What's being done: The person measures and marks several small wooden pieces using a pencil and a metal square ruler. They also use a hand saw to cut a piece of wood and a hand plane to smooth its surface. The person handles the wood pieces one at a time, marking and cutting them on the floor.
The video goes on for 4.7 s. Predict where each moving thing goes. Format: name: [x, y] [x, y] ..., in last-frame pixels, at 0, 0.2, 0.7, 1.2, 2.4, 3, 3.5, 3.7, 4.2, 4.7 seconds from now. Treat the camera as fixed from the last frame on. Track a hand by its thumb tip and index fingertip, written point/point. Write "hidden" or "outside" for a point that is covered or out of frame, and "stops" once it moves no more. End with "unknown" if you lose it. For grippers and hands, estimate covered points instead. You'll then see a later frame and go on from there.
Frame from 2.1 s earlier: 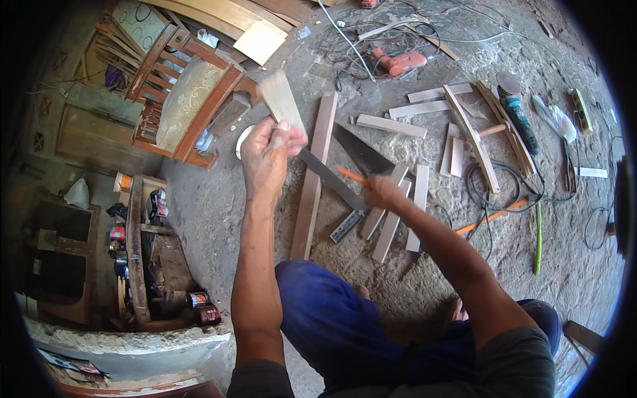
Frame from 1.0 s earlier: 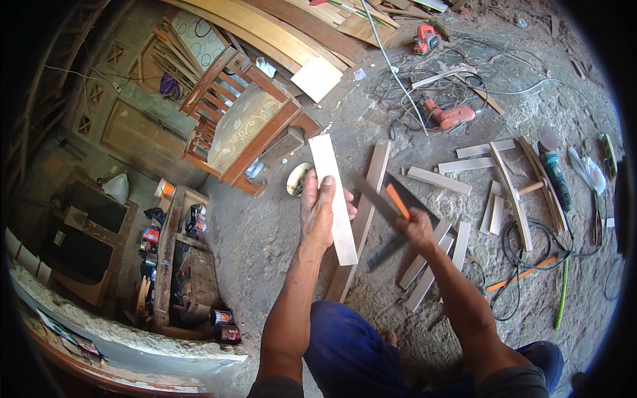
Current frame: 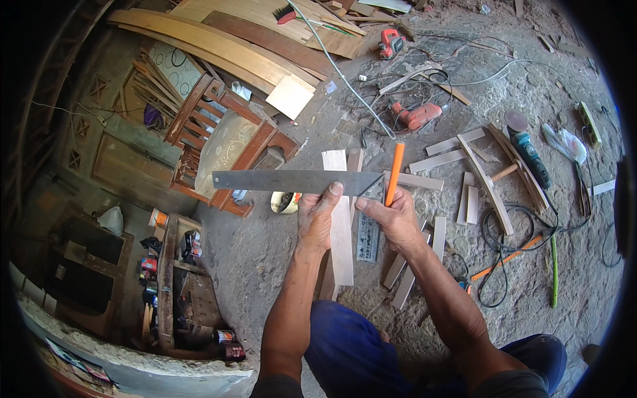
pale wooden slat: [340, 219] [340, 219] [339, 221] [339, 221] [336, 219] [342, 228] [340, 233] [330, 224] [337, 232] [308, 180]
metal try square: [328, 182] [322, 184] [318, 189] [317, 188] [308, 188] [316, 190] [316, 192] [307, 189] [317, 169] [347, 138]
orange carpenter pencil: [394, 175] [394, 179] [393, 186] [392, 185] [411, 157] [410, 171] [403, 173] [410, 170] [386, 155] [407, 163]
left hand: [338, 186]/[343, 180] [339, 189]/[342, 182] [339, 193]/[341, 183] [336, 193]/[338, 182] [332, 188]/[334, 178] [352, 197]/[354, 185] [353, 198]/[354, 187] [332, 192]/[336, 185] [342, 199]/[343, 186] [296, 183]/[282, 174]
right hand: [359, 197]/[361, 192] [350, 204]/[353, 198] [347, 204]/[353, 211] [348, 203]/[354, 211] [390, 166]/[375, 183] [371, 181]/[365, 173] [363, 186]/[358, 180] [386, 185]/[386, 187] [364, 176]/[360, 176] [384, 172]/[375, 179]

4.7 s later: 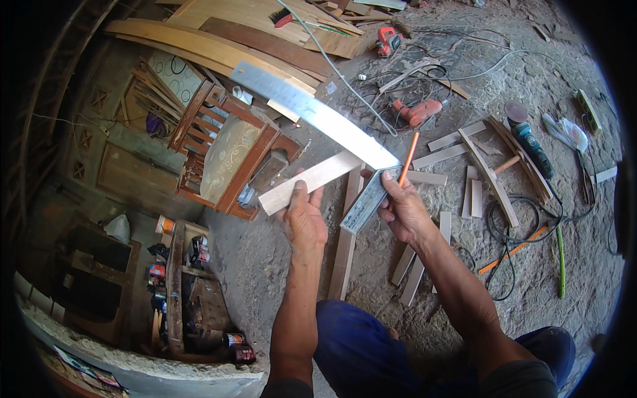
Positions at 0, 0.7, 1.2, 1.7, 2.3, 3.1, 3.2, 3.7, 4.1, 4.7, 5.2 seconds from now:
pale wooden slat: [312, 180] [358, 219] [341, 214] [359, 221] [360, 226] [360, 223] [360, 223] [361, 222] [344, 221] [350, 232] [351, 232]
metal try square: [348, 136] [330, 195] [311, 185] [288, 199] [280, 208] [271, 211] [271, 211] [269, 212] [266, 206] [302, 199] [302, 198]
orange carpenter pencil: [409, 159] [382, 166] [386, 169] [401, 178] [405, 180] [406, 177] [406, 177] [404, 176] [412, 165] [413, 153] [408, 159]
left hand: [300, 184]/[286, 175] [357, 202]/[363, 184] [337, 188]/[341, 179] [363, 190]/[366, 187] [370, 197]/[371, 190] [368, 195]/[369, 188] [368, 195]/[369, 188] [366, 193]/[367, 187] [339, 187]/[344, 181] [354, 194]/[358, 189] [357, 195]/[360, 183]
right hand: [386, 169]/[378, 176] [366, 188]/[359, 183] [357, 191]/[352, 188] [373, 194]/[371, 192] [375, 200]/[371, 191] [376, 197]/[375, 190] [376, 196]/[374, 189] [375, 196]/[370, 187] [396, 164]/[375, 181] [372, 173]/[372, 168] [367, 178]/[366, 172]

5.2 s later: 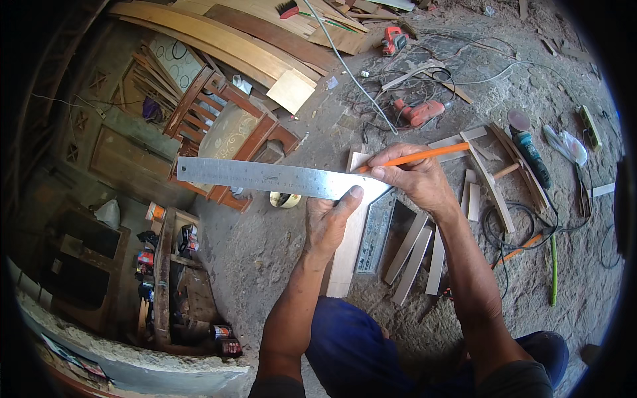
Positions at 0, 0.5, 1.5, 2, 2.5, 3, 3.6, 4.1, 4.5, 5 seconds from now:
pale wooden slat: [351, 227] [336, 221] [345, 211] [344, 213] [331, 208] [295, 181] [298, 182] [301, 182] stops
metal try square: [322, 184] [313, 183] [380, 228] [380, 247] [369, 254] stops
orange carpenter pencil: [415, 156] [415, 156] [406, 209] [395, 228] [381, 179] [362, 184] [385, 192] stops
left hand: [360, 189]/[364, 177] [336, 185]/[341, 181] [350, 195]/[346, 176] [346, 206]/[352, 196] [341, 205]/[350, 194] [288, 172]/[295, 167] [271, 175]/[304, 171] [271, 174]/[294, 154] stops
right hand: [372, 172]/[371, 167] [399, 177]/[403, 182] [403, 229]/[401, 230] [404, 242]/[405, 243] [377, 202]/[375, 209] [357, 204]/[347, 220] [357, 200]/[355, 201] [350, 214]/[352, 207] stops

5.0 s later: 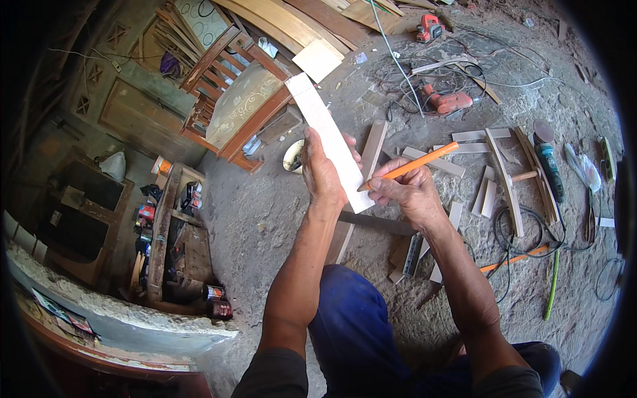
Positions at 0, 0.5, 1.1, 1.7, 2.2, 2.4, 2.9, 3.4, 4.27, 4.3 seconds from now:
pale wooden slat: [331, 142] [332, 142] [331, 142] [378, 148] [390, 152] [388, 153] [344, 145] [300, 171] [367, 277] [367, 277]
orange carpenter pencil: [411, 166] [411, 166] [411, 166] [431, 90] [442, 72] [442, 69] [407, 151] [391, 215] [509, 112] [510, 113]
left hand: [303, 129]/[328, 115] [305, 129]/[329, 115] [304, 129]/[328, 115] [351, 135]/[380, 141] [366, 137]/[387, 135] [365, 137]/[384, 135] [315, 128]/[339, 120] [282, 164]/[293, 156] [378, 222]/[376, 222] [385, 210]/[383, 210]
right hand: [373, 181]/[373, 177] [373, 182]/[374, 177] [374, 182]/[374, 178] [388, 90]/[389, 87] [397, 67]/[399, 64] [396, 68]/[396, 66] [368, 166]/[369, 161] [367, 242]/[366, 237] [489, 137]/[488, 136] [490, 138]/[489, 137]

